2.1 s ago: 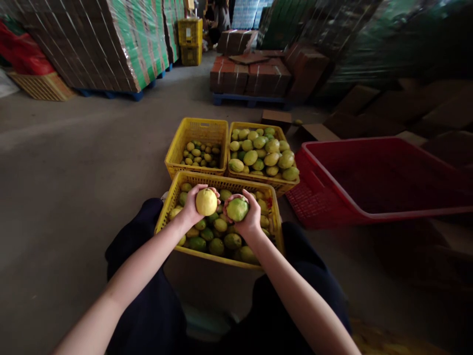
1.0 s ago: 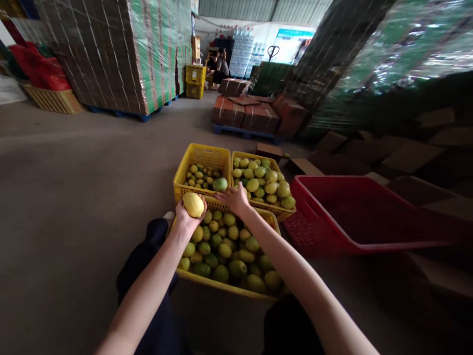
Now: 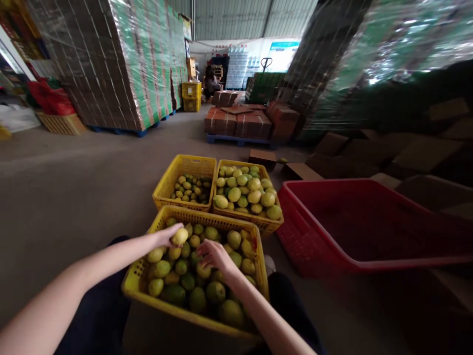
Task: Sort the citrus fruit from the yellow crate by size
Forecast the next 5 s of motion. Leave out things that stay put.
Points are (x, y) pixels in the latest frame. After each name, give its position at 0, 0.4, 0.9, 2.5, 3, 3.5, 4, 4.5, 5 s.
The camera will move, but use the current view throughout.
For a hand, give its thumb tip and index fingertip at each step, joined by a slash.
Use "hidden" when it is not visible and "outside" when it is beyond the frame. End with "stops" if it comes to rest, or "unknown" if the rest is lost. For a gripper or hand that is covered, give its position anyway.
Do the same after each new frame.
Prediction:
yellow lemon: (180, 236) (225, 188) (220, 187) stops
large yellow-green lemon: hidden hidden (229, 272) (227, 246) (228, 241) (221, 244) (210, 249) (205, 243) (205, 245)
bumpy green lemon: hidden hidden hidden hidden hidden (186, 251) (183, 229) (172, 239) (171, 242)
left hand: (184, 217)/(185, 218) (229, 186)/(226, 181) (190, 237)/(193, 226) (193, 268)/(196, 253) unknown
right hand: (205, 239)/(200, 249) (216, 245)/(221, 257) (226, 261)/(232, 265) (231, 232)/(224, 238) (231, 227)/(224, 234) (225, 229)/(219, 238) (211, 238)/(212, 240) (209, 232)/(205, 232) (205, 242)/(204, 234)

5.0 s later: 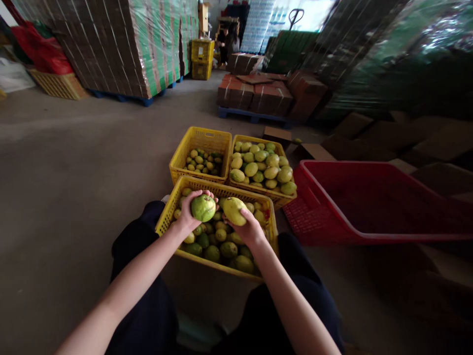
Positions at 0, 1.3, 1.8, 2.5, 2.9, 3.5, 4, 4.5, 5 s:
large yellow-green lemon: (235, 211) (238, 212) (237, 213) (234, 214) (230, 227) (225, 233) (224, 230) (229, 220) (234, 216)
bumpy green lemon: (203, 207) (202, 203) (203, 204) (202, 205) (207, 216) (205, 219) (204, 216) (210, 212) (213, 209)
left hand: (201, 191)/(204, 193) (197, 192)/(206, 193) (198, 192)/(208, 194) (200, 188)/(205, 189) (206, 193)/(206, 202) (203, 191)/(199, 204) (191, 197)/(194, 202) (205, 200)/(210, 203) (209, 198)/(218, 204)
right hand: (238, 208)/(233, 202) (241, 200)/(236, 201) (240, 200)/(234, 204) (241, 201)/(233, 202) (235, 211)/(227, 214) (228, 217)/(220, 222) (228, 212)/(219, 218) (231, 207)/(227, 211) (240, 205)/(234, 212)

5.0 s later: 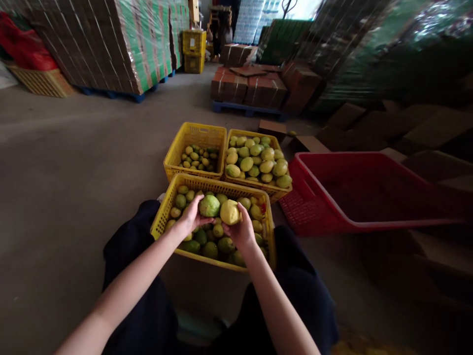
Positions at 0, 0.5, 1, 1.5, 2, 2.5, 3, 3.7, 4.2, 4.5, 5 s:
large yellow-green lemon: (230, 212) (231, 217) (233, 216) (232, 215) (232, 215) (239, 204) (241, 212) (239, 213) (229, 211) (226, 211) (223, 218)
left hand: (204, 196)/(213, 201) (205, 196)/(214, 211) (207, 195)/(216, 213) (208, 196)/(215, 209) (209, 198)/(213, 207) (210, 207)/(207, 188) (208, 215)/(216, 199) (213, 219)/(209, 184) (201, 192)/(208, 190) (195, 189)/(200, 190) (200, 195)/(208, 198)
right hand: (235, 201)/(229, 208) (235, 203)/(225, 214) (237, 204)/(227, 211) (237, 202)/(229, 212) (236, 204)/(230, 211) (229, 211)/(245, 196) (232, 219)/(243, 200) (228, 221)/(249, 204) (231, 220)/(235, 201) (236, 215)/(233, 206) (219, 216)/(219, 208)

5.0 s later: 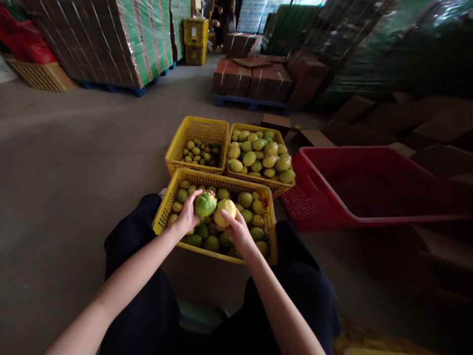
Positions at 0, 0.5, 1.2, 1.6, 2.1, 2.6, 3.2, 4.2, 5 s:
large yellow-green lemon: (225, 212) (226, 216) (216, 229) (214, 234) (230, 217) (230, 213) (228, 215) (224, 214) (235, 220)
bumpy green lemon: (205, 204) (204, 208) (196, 213) (196, 213) (206, 209) (209, 206) (207, 207) (201, 207) (200, 208)
left hand: (202, 189)/(210, 193) (204, 192)/(212, 192) (194, 182)/(205, 192) (195, 182)/(204, 188) (205, 192)/(215, 198) (204, 192)/(213, 194) (200, 190)/(211, 195) (191, 190)/(197, 194) (199, 182)/(210, 198)
right hand: (221, 210)/(221, 202) (214, 220)/(222, 207) (200, 241)/(211, 217) (198, 245)/(209, 221) (215, 218)/(226, 208) (218, 212)/(230, 207) (215, 214)/(226, 208) (222, 205)/(225, 206) (248, 200)/(228, 204)

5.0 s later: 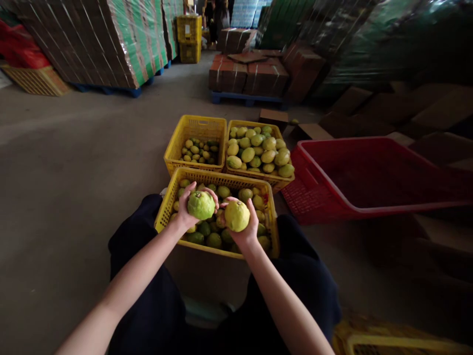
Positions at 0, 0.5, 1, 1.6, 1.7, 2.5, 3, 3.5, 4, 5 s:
large yellow-green lemon: (236, 216) (230, 220) (228, 221) (227, 219) (227, 220) (229, 221) (226, 218) (225, 210) stops
bumpy green lemon: (201, 205) (207, 217) (206, 215) (206, 213) (205, 213) (208, 215) (206, 208) (205, 207) (203, 205) (201, 201)
left hand: (199, 179)/(210, 195) (206, 193)/(219, 209) (205, 190)/(213, 208) (202, 191)/(212, 202) (202, 191)/(212, 203) (215, 195)/(216, 206) (207, 193)/(203, 191) (202, 195)/(200, 195) (199, 190)/(196, 194) (197, 188)/(195, 193)
right hand: (248, 196)/(229, 200) (232, 209)/(223, 211) (234, 207)/(221, 212) (238, 201)/(222, 209) (238, 201)/(222, 209) (238, 202)/(223, 210) (235, 200)/(225, 205) (227, 203)/(227, 202) (230, 199)/(229, 200) (227, 200)/(225, 199)

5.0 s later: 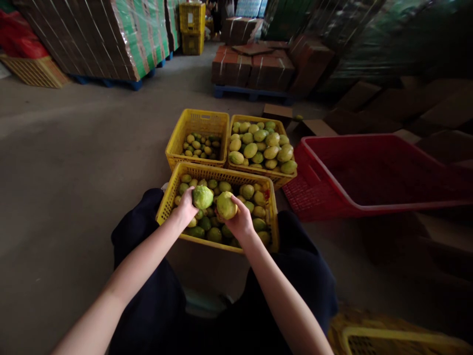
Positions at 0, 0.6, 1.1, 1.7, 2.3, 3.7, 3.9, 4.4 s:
large yellow-green lemon: (226, 205) (224, 206) (222, 205) (223, 203) (224, 204) (227, 211) (227, 212) (223, 218)
left hand: (199, 183)/(196, 187) (194, 185)/(191, 185) (195, 183)/(193, 185) (200, 184)/(193, 185) (201, 180)/(193, 181) (205, 184)/(212, 187) (205, 184)/(213, 189) (200, 180)/(209, 185)
right hand: (228, 196)/(226, 194) (225, 197)/(223, 196) (225, 197)/(224, 195) (212, 212)/(224, 194) (213, 212)/(225, 195) unknown

